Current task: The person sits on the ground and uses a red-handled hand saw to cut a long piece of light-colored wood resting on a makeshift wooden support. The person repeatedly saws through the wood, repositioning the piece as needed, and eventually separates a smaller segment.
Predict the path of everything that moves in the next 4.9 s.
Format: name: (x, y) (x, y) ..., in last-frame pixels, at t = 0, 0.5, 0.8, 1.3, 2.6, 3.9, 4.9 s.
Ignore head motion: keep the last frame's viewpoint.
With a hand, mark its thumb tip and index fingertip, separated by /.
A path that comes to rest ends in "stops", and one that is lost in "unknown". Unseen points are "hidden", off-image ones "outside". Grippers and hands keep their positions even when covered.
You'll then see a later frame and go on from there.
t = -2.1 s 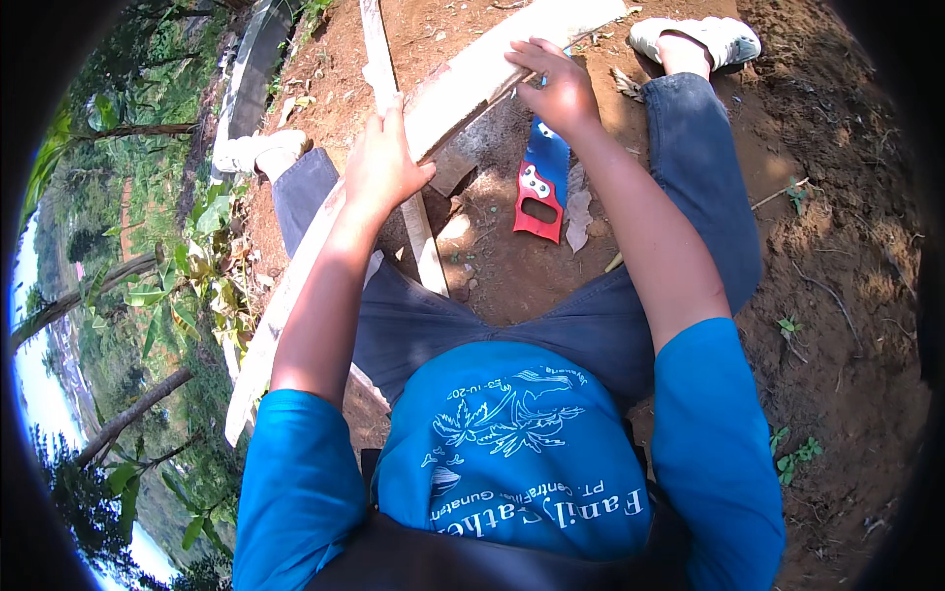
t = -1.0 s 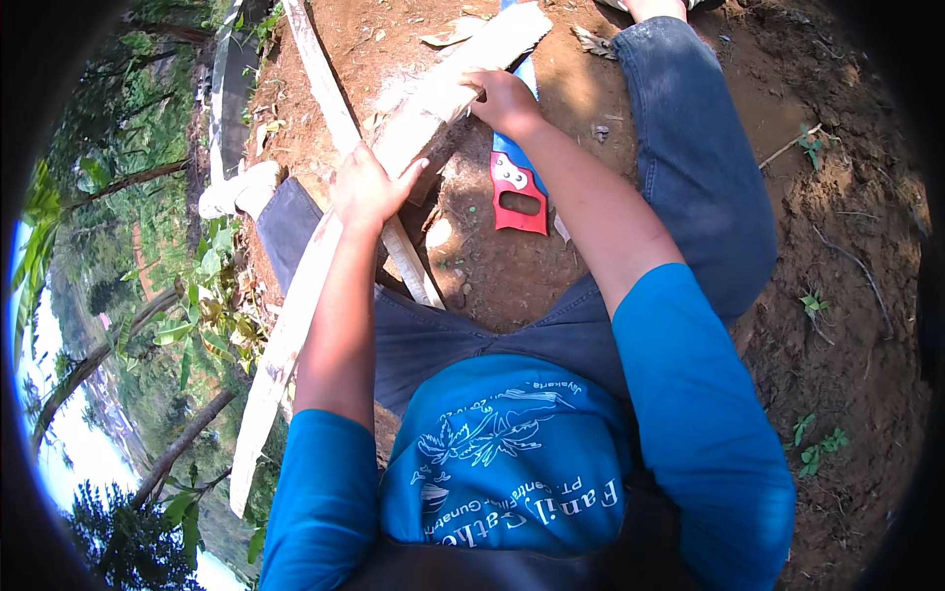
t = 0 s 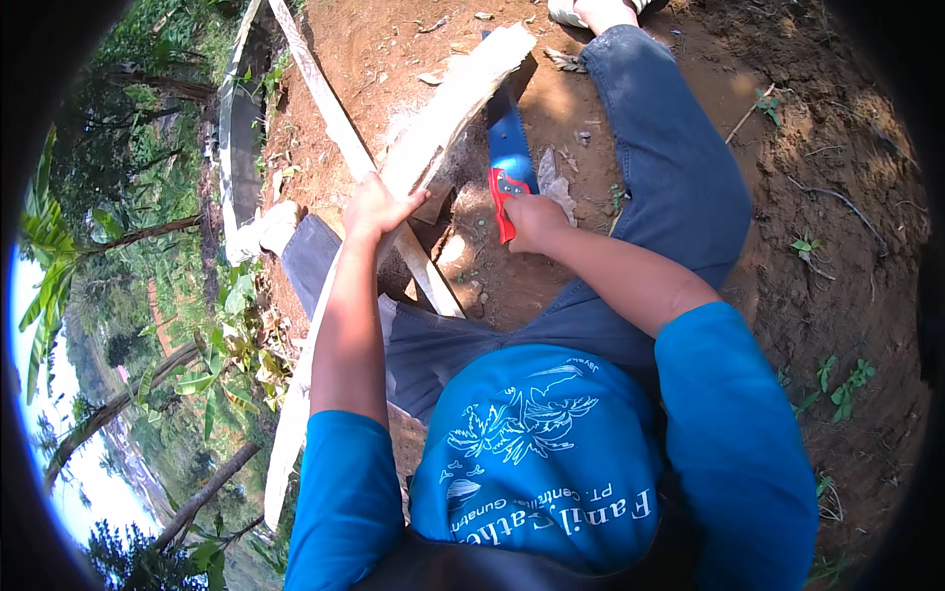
long light-colored wooden plank: (369, 214) (338, 197) (334, 199) (340, 228) (358, 234) (363, 247) (361, 229)
red-handled hand saw: (508, 152) (547, 103) (590, 55) (421, 139) (505, 170) (431, 123) (507, 178)
left hand: (426, 194)/(370, 182) (382, 175)/(322, 174) (374, 177)/(316, 182) (395, 184)/(336, 179) (421, 181)/(357, 169) (426, 180)/(369, 170) (427, 187)/(387, 172)
right hand: (518, 243)/(518, 217) (547, 129)/(548, 140) (650, 157)/(634, 177) (500, 192)/(537, 213) (568, 243)/(580, 252) (484, 171)/(500, 185) (558, 248)/(579, 259)

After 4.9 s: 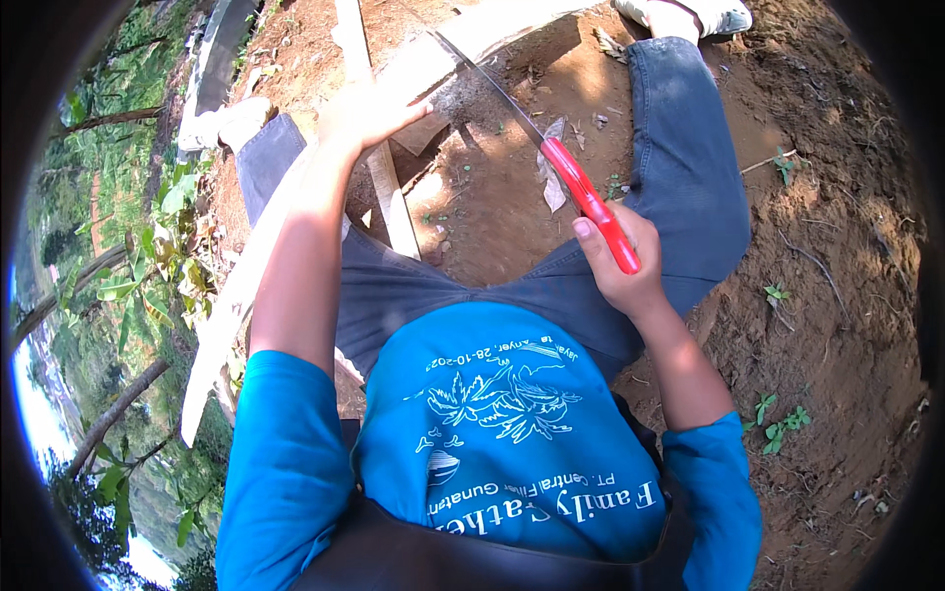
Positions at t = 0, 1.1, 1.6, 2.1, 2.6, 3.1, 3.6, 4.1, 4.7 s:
long light-colored wooden plank: (340, 140) (340, 144) (335, 138) (335, 145) (327, 127) (332, 135) (294, 192) (301, 189) (303, 183)
red-handled hand saw: (532, 130) (476, 46) (551, 153) (499, 14) (548, 106) (509, 123) stops
short wood piece with reddish bark: hidden hidden hidden hidden hidden hidden hidden (504, 99) (419, 115)
left hand: (428, 114)/(387, 87) (440, 124)/(380, 72) (431, 112)/(386, 83) (441, 118)/(381, 83) (417, 88)/(374, 59) (415, 90)/(358, 64) (350, 194)/(293, 114) (334, 191)/(300, 128) (340, 196)/(311, 140)
right hand: (571, 217)/(585, 233) (519, 123)/(529, 144) (584, 227)/(585, 233) (538, 71)/(531, 100) (506, 172)/(513, 174) (409, 63)/(430, 68) (425, 62)/(425, 71) (550, 69)/(549, 77) (474, 85)/(493, 80)

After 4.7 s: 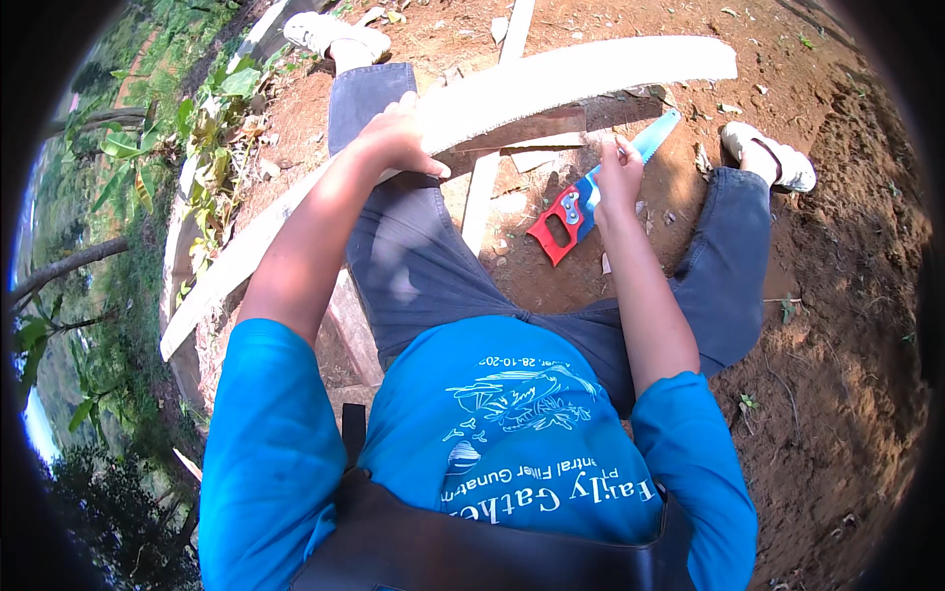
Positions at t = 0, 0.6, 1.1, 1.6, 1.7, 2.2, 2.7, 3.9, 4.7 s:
long light-colored wooden plank: (406, 136) (386, 137) (395, 129) (404, 120) (393, 129) (375, 157) (384, 135) (350, 231) (443, 129)
left hand: (435, 168)/(434, 103) (434, 168)/(436, 108) (424, 156)/(439, 108) (416, 144)/(434, 108) (413, 148)/(435, 108) (368, 212)/(333, 137) (320, 207)/(316, 145) (343, 292)/(326, 212) (496, 77)/(472, 86)
right hand: (603, 141)/(613, 144) (652, 590)/(621, 565) (422, 382)/(391, 344) (594, 46)/(649, 48) (568, 56)/(613, 59) (563, 69)/(554, 63) (587, 63)/(580, 56) (582, 38)/(575, 34) (500, 113)/(497, 111)

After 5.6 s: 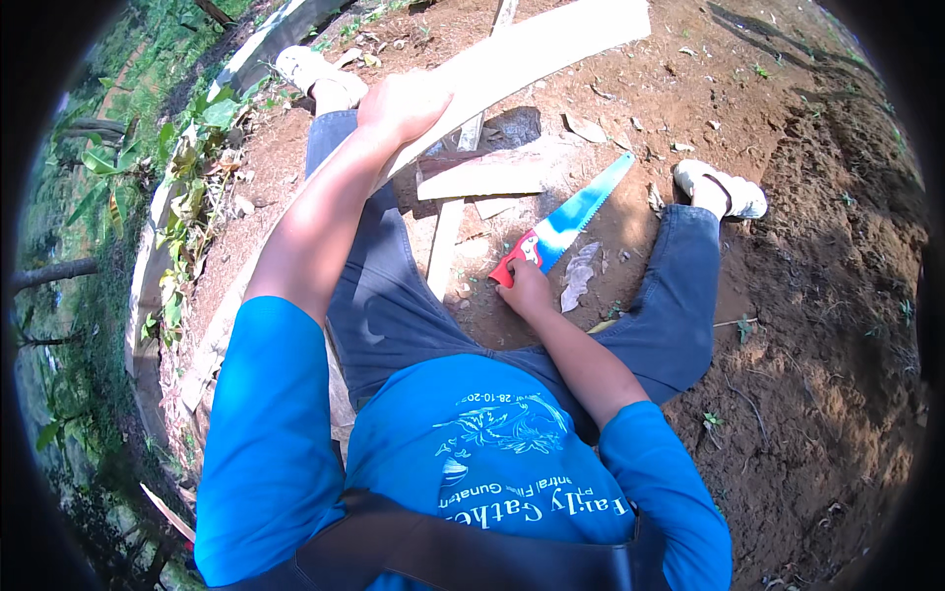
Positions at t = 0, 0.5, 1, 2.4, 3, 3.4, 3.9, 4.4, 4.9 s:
long light-colored wooden plank: (387, 136) (397, 152) (392, 155) (381, 157) (377, 161) (392, 160) (378, 160) (377, 169) (386, 168)
red-handled hand saw: (563, 225) (572, 219) (713, 207) (577, 226) (558, 194) (517, 79) (587, 226) (500, 77) (526, 118)
left hand: (444, 90)/(423, 90) (460, 106)/(442, 109) (469, 97)/(452, 104) (461, 88)/(443, 107) (465, 84)/(445, 98) (480, 92)/(462, 104) (465, 81)/(445, 103) (470, 88)/(450, 107) (471, 87)/(458, 104)
right hand: (498, 287)/(512, 268) (518, 273)/(539, 267) (731, 344)/(713, 326) (593, 335)/(611, 345) (580, 292)/(590, 295) (530, 147)/(540, 152) (604, 312)/(615, 326) (520, 152)/(531, 160) (545, 200)/(559, 205)

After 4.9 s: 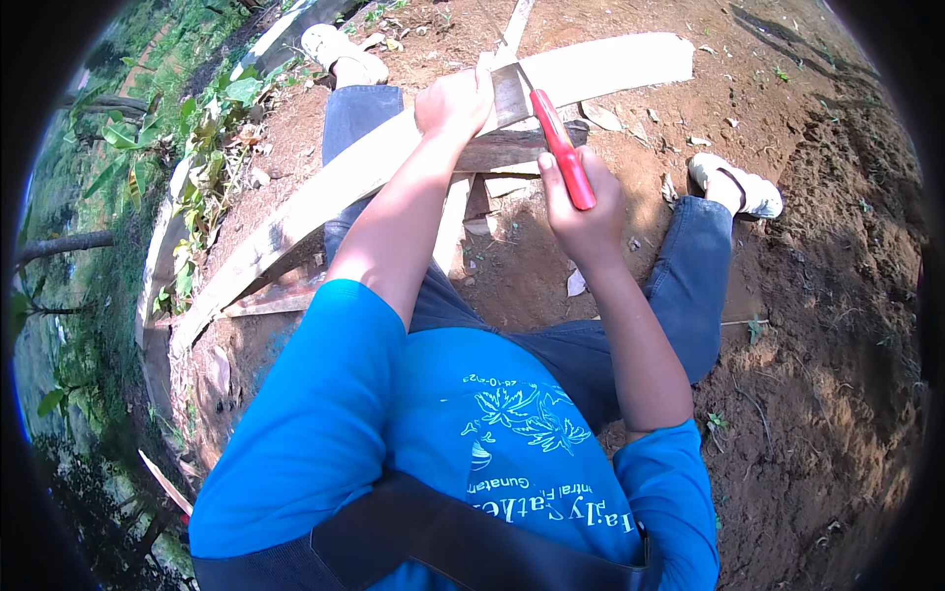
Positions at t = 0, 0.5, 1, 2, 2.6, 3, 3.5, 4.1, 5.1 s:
long light-colored wooden plank: (399, 140) (389, 133) (387, 139) (389, 126) (392, 137) (386, 136) (378, 134) (375, 140) (407, 121)
red-handled hand saw: (532, 89) (587, 206) (500, 42) (528, 114) (516, 53) (523, 95) (567, 196) (549, 167) (557, 159)
left hand: (485, 66)/(473, 84) (471, 56)/(461, 75) (467, 57)/(457, 78) (465, 54)/(454, 71) (476, 58)/(467, 78) (467, 60)/(459, 81) (465, 61)/(455, 74) (473, 68)/(459, 81) (470, 74)/(449, 82)
right hand: (549, 169)/(563, 176) (595, 299)/(609, 317) (522, 104)/(533, 107) (538, 193)/(556, 205) (538, 117)/(549, 126) (545, 179)/(553, 182) (579, 296)/(595, 312) (564, 263)/(578, 278) (557, 257)/(575, 276)

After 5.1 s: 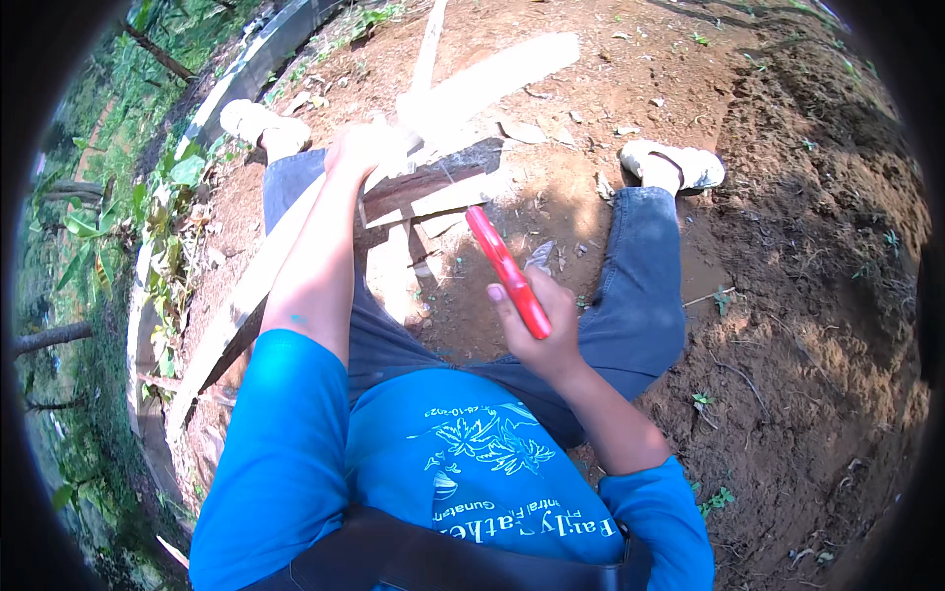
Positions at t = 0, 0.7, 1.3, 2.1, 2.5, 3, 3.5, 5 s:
long light-colored wooden plank: (332, 185) (326, 179) (307, 149) (318, 189) (314, 187) (314, 192) (315, 189) (309, 180)
red-handled hand saw: (461, 195) (425, 158) (390, 127) (404, 124) (387, 133) (357, 137) (417, 184) (406, 193)
left hand: (380, 125)/(364, 136) (376, 169)/(355, 123) (343, 145)/(329, 92) (372, 118)/(352, 126) (366, 118)/(355, 131) stops
right hand: (483, 289)/(505, 302) (453, 245)/(464, 193) (415, 203)/(425, 158) (448, 175)/(453, 137) (423, 187)/(424, 147) (389, 201)/(375, 141) (464, 266)/(450, 200) (442, 278)/(447, 222)

